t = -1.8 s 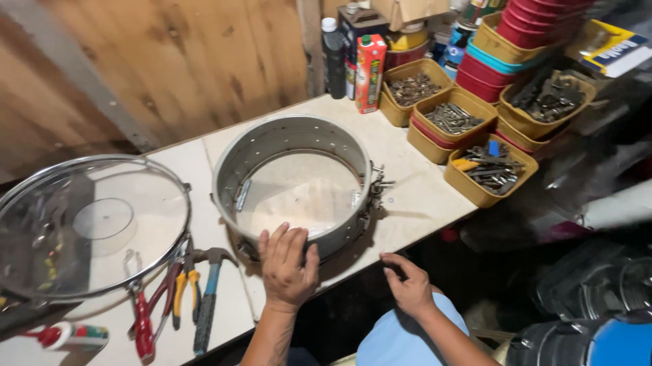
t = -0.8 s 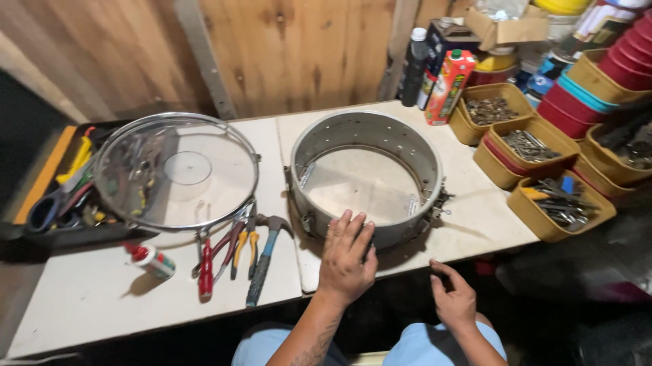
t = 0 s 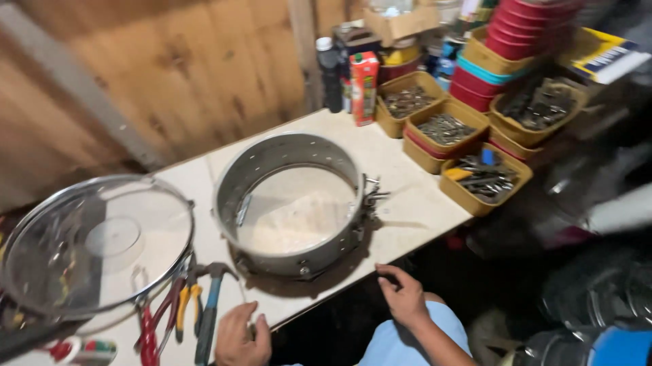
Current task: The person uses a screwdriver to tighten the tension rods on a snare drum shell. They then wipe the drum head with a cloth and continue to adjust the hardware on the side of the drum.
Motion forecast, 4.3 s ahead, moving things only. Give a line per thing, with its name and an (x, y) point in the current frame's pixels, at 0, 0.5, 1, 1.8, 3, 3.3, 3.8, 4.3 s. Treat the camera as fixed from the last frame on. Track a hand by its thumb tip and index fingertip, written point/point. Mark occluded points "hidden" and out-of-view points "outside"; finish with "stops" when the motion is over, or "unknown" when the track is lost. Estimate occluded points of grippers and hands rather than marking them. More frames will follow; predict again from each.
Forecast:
metal snare drum: (291, 205) (292, 199) (300, 191) (271, 166) (266, 156) stops
left hand: (260, 312)/(256, 303) (331, 249)/(315, 251) (291, 171)/(273, 191) (241, 95)/(238, 96) (222, 96)/(225, 93) (221, 97)/(224, 95) (224, 94)/(225, 92) (225, 92)/(227, 90)
right hand: (382, 279)/(378, 268) (388, 275)/(384, 268) (423, 269)/(420, 266) (401, 209)/(400, 208) (398, 199)/(398, 198) stops

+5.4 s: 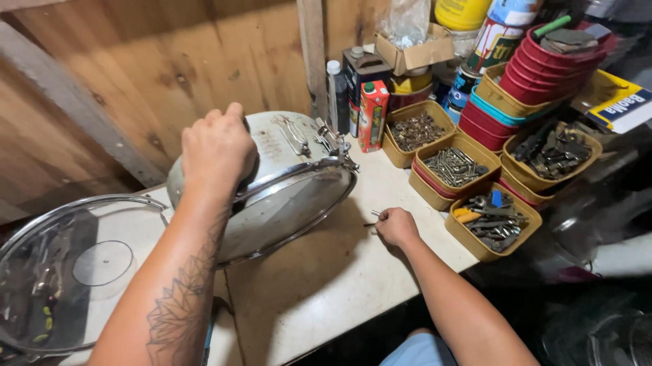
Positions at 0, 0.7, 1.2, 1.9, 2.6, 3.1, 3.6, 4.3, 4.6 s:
metal tension rod: (379, 223) (359, 176) (345, 172) (332, 172) (330, 172) (328, 171) (330, 170) (335, 167) (333, 174)
right hand: (379, 224)/(379, 220) (362, 183)/(369, 178) (346, 178)/(354, 175) (331, 180)/(339, 176) (332, 176)/(338, 174) (330, 178)/(337, 173) (332, 174)/(336, 176) (347, 167)/(337, 194) (338, 180)/(339, 187)

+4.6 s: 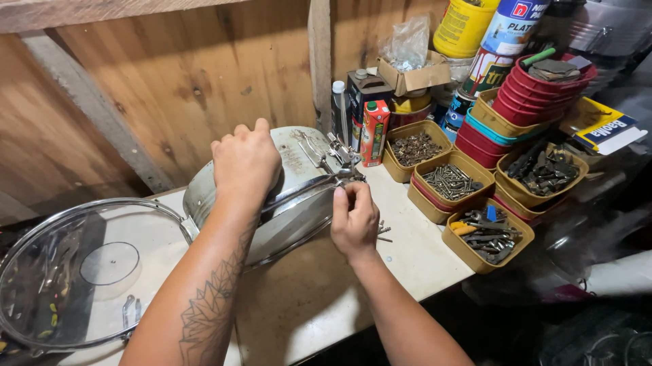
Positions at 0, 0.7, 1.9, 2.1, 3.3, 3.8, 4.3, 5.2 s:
metal drum key: (381, 224) (381, 224) hidden hidden (347, 188) (346, 189) (344, 186) (346, 184)
right hand: (344, 188)/(344, 194) (344, 185)/(345, 190) (378, 221)/(378, 221) (380, 221)/(380, 222) (349, 193)/(354, 190) (348, 193)/(350, 195) (342, 193)/(349, 189) (345, 189)/(348, 184)

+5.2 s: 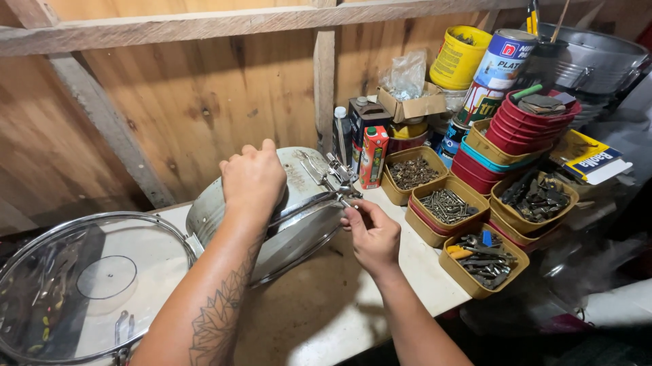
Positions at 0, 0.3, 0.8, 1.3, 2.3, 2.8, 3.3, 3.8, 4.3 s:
right hand: (345, 209)/(348, 204) (346, 205)/(344, 198) (342, 211)/(344, 193) (337, 206)/(348, 200) (347, 225)/(357, 209) (347, 216)/(358, 212) (353, 210)/(356, 209) (339, 227)/(349, 202) (335, 227)/(347, 200)

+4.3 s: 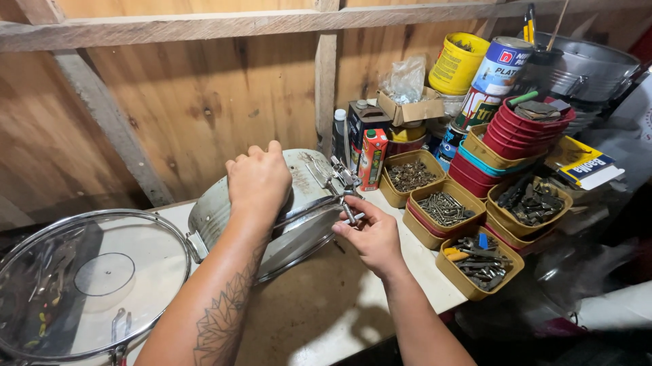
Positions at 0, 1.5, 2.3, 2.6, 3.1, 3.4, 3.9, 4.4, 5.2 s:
metal drum key: (350, 215) (348, 213) (351, 217) (351, 218) (350, 209) (350, 211) (360, 234) (362, 231) (358, 229)
right hand: (336, 227)/(348, 200) (342, 218)/(349, 197) (331, 224)/(354, 194) (331, 225)/(357, 194) (354, 207)/(351, 199) (362, 202)/(353, 197) (370, 230)/(358, 225) (349, 216)/(354, 218) (353, 216)/(355, 216)

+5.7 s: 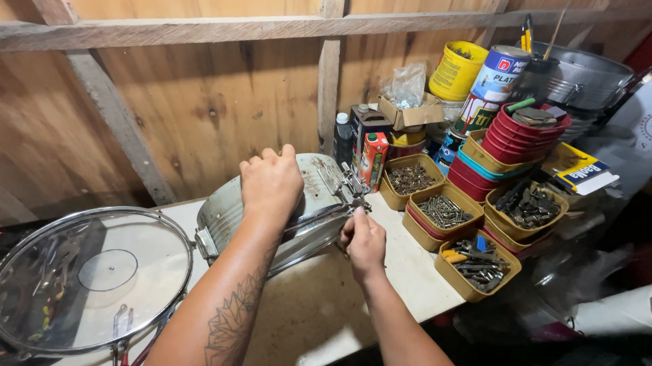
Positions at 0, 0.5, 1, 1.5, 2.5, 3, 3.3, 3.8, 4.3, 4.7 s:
metal tension rod: (344, 201) (343, 201) (344, 201) (345, 201) (343, 199) (343, 191) (340, 185) (340, 187) stops
metal drum key: hidden hidden hidden hidden (345, 294) (368, 237) (367, 211) (357, 205) stops
right hand: (360, 210)/(345, 228) (354, 213)/(355, 216) (360, 209)/(348, 228) (355, 213)/(355, 216) (339, 291)/(340, 285) (365, 243)/(363, 223) (362, 213)/(362, 202) (357, 208)/(357, 200) (361, 206)/(372, 199) (369, 204)/(366, 203)

